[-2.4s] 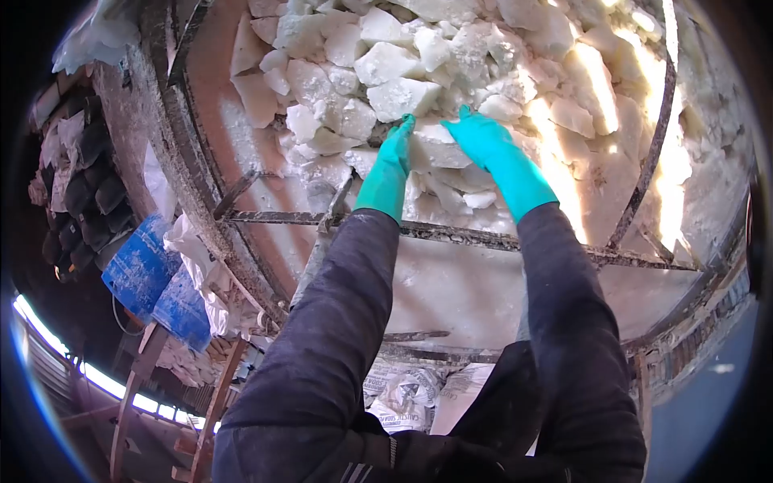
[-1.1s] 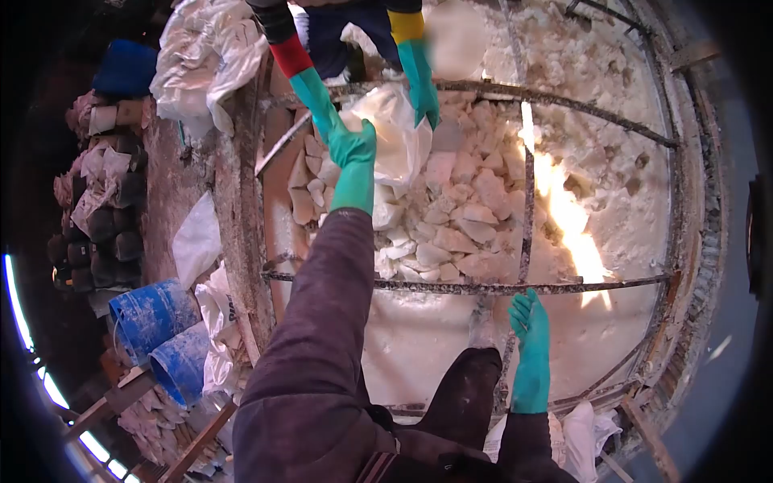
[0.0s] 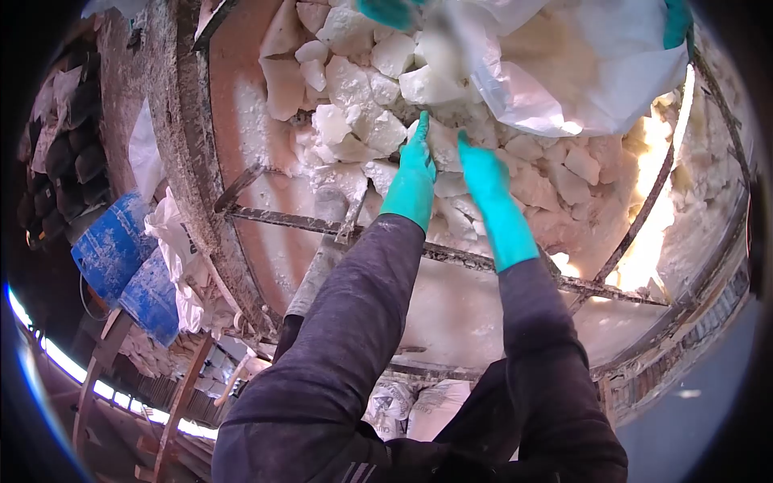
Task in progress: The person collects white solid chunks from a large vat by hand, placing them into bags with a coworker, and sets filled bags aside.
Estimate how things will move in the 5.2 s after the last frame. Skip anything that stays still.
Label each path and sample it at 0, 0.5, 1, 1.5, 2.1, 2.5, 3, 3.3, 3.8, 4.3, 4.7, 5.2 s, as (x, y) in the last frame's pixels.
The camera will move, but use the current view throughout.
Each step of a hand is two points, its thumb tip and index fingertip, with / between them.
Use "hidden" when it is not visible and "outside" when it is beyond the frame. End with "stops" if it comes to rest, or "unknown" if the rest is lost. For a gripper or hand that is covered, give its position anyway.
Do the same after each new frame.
angular white slab: (443, 145) (507, 226) (583, 34) hidden hidden hidden hidden hidden hidden hidden hidden hidden
white wedge-shaped chunk: (429, 86) (429, 86) (429, 86) (408, 82) (430, 135) (599, 11) hidden hidden hidden hidden hidden hidden
smooth white slab: (283, 87) (283, 87) (283, 87) (283, 87) (283, 87) (283, 87) (283, 87) (283, 87) (279, 97) (400, 88) outside hidden
left hand: (425, 118)/(431, 122) (492, 200)/(482, 166) (495, 135)/(507, 141) (378, 139)/(404, 140) (433, 148)/(448, 131) (657, 55)/(629, 73) (276, 129)/(280, 134) (260, 100)/(249, 110) (250, 104)/(266, 94) (323, 140)/(364, 126) (533, 31)/(509, 35) (267, 154)/(282, 150)
right hand: (468, 159)/(463, 145) (556, 260)/(572, 218) (572, 265)/(570, 235) (391, 104)/(400, 74) (438, 124)/(454, 117) (652, 21)/(646, 8) (403, 134)/(409, 145) (343, 91)/(351, 86) (268, 72)/(270, 65) (427, 74)/(430, 54) unknown

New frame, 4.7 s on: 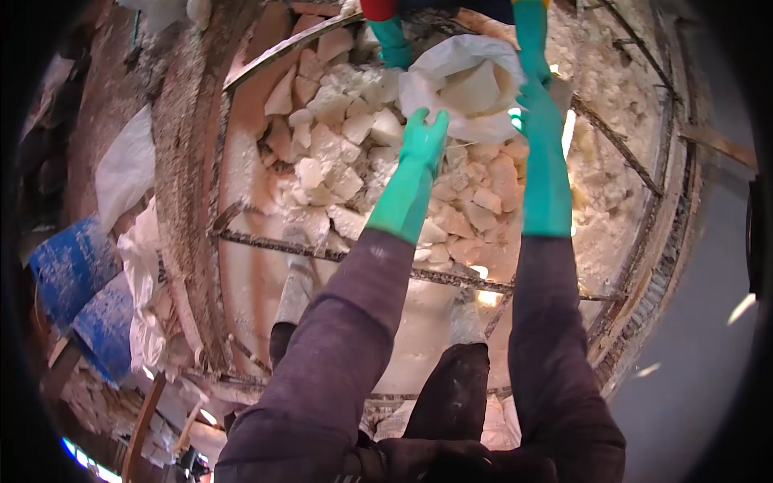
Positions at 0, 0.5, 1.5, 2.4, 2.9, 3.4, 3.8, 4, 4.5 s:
white woven sack: (465, 87) (465, 87) (465, 87) (465, 87) (465, 87) (465, 87) (476, 107) (485, 96) (474, 99)
pointed white slab: (326, 142) (326, 142) (332, 152) (342, 173) (481, 142) (507, 98) (504, 98) (504, 98) hidden
left hand: (446, 120)/(435, 121) (271, 185)/(279, 186) (328, 137)/(315, 127) (343, 176)/(343, 174) (480, 160)/(458, 123) (484, 113)/(469, 88) (453, 129)/(445, 126) (450, 106)/(449, 105) (442, 102)/(433, 96)
right hand: (525, 100)/(522, 94) (343, 175)/(344, 173) (389, 220)/(383, 210) (350, 179)/(355, 181) (521, 260)/(512, 244) (519, 287)/(509, 278) (489, 223)/(479, 216) (488, 269)/(480, 263) (509, 276)/(508, 266)

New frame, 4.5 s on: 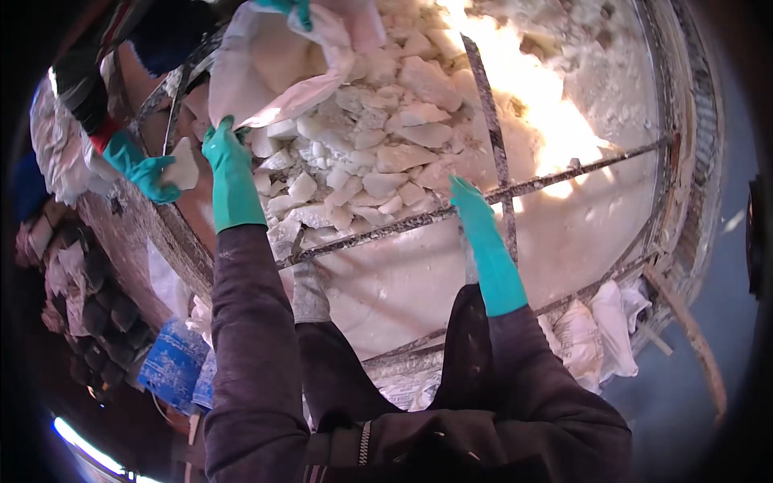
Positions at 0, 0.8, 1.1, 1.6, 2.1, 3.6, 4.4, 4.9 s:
white woven sack: (284, 63) (282, 73) (282, 73) (282, 73) (282, 73) (276, 77) (278, 84) (278, 84)
large rectangular white slab: (405, 157) (405, 157) (404, 168) (366, 136) (297, 180) hidden hidden hidden
small white chunk: (423, 115) (423, 115) (435, 123) (425, 124) (403, 121) hidden hidden hidden
rounded white chunk: (384, 184) (384, 184) (384, 184) (384, 184) (384, 184) (384, 184) (384, 184) (404, 171)
left hand: (230, 117)/(225, 118) (411, 174)/(410, 141) (409, 176)/(405, 156) (385, 143)/(373, 138) (308, 191)/(276, 180) (211, 99)/(212, 98) (391, 176)/(368, 173) (409, 174)/(394, 170)
right hand: (457, 196)/(455, 182) (417, 122)/(416, 108) (433, 152)/(428, 140) (419, 124)/(417, 118) (418, 98)/(417, 93) (454, 196)/(452, 187) (418, 136)/(420, 120) (420, 129)/(424, 123)

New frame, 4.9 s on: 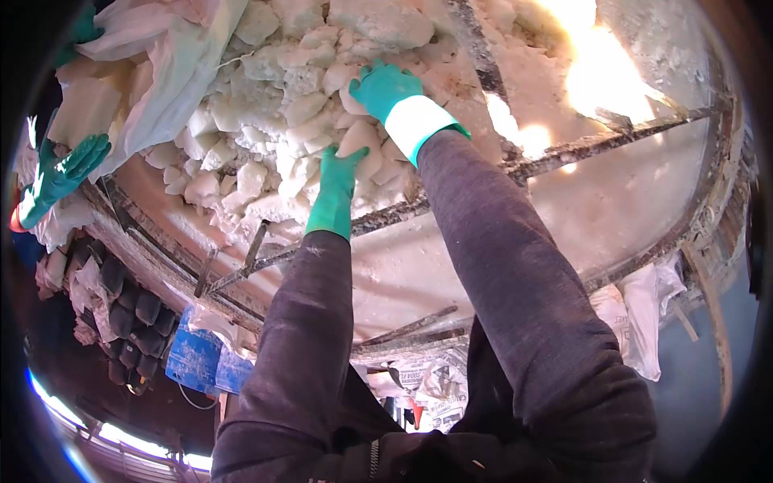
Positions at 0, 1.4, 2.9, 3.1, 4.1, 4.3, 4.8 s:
rounded white chunk: (360, 145) (323, 142) (26, 282) hidden hidden hidden hidden
oblong white slab: (360, 97) (313, 115) hidden hidden hidden hidden hidden
left hand: (366, 149)/(349, 144) (313, 154)/(309, 141) unknown
right hand: (364, 83)/(373, 72) (323, 106)/(338, 95) unknown

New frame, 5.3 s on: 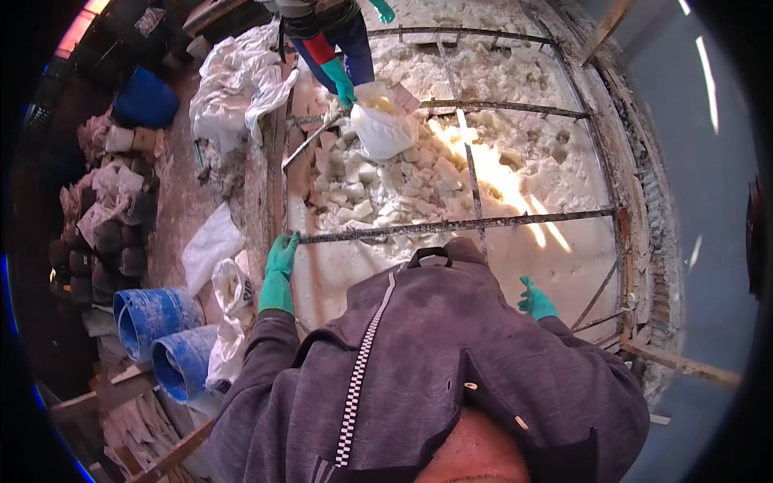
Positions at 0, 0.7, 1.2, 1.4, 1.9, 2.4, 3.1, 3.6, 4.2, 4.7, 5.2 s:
white woven sack: (384, 121) (384, 121) (384, 121) (384, 121) (384, 121) (384, 132) (391, 123) (377, 118) (380, 121) (359, 175) (360, 308)
left hand: (299, 240)/(291, 239) (316, 323)/(321, 328) (299, 279)/(297, 281) (313, 247)/(309, 247) (369, 115)/(366, 133) (376, 134)/(376, 133) (385, 148)/(384, 147) (348, 138)/(343, 137) (373, 142)/(374, 142) (359, 211)/(355, 211) (371, 382)/(365, 376)
right hand: (529, 277)/(525, 291) (482, 154)/(482, 159) (480, 163)/(495, 168) (431, 116)/(442, 118) (373, 94)/(380, 98) (384, 96)/(388, 101) (386, 81)/(390, 83) (372, 81)/(373, 90) (377, 79)/(383, 90) (315, 112)/(328, 122) (302, 271)/(312, 272)

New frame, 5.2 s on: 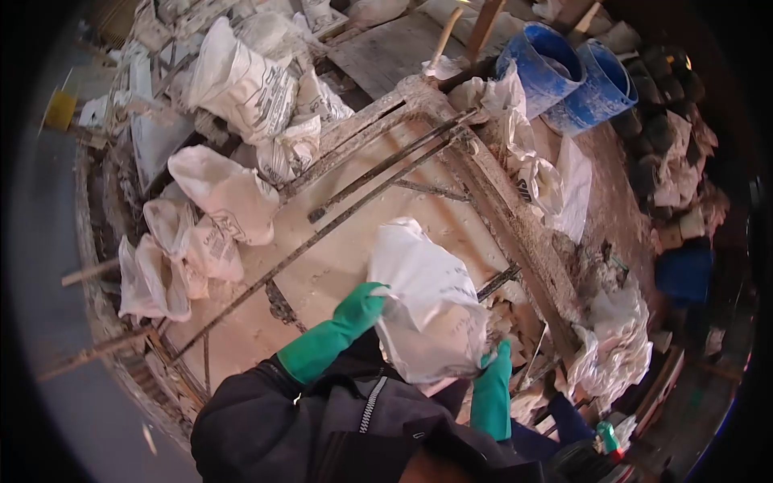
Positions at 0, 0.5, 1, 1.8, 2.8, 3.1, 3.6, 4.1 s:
white woven sack: (425, 304) (368, 257) (467, 189) (589, 137) (563, 154) (563, 154) (563, 154) hidden
left hand: (383, 298)/(393, 295) (295, 232)/(307, 230) (475, 114)/(476, 118) (570, 128)/(568, 128) (530, 200)/(524, 201) (529, 189)/(526, 190) (392, 117)/(387, 121) (532, 216)/(528, 218)
right hand: (507, 343)/(495, 341) (477, 230)/(467, 238) (579, 184)/(571, 188) (652, 145)/(648, 145) (487, 316)/(472, 321) (455, 341)/(437, 342) (439, 373)/(424, 368) (353, 408)/(346, 401)

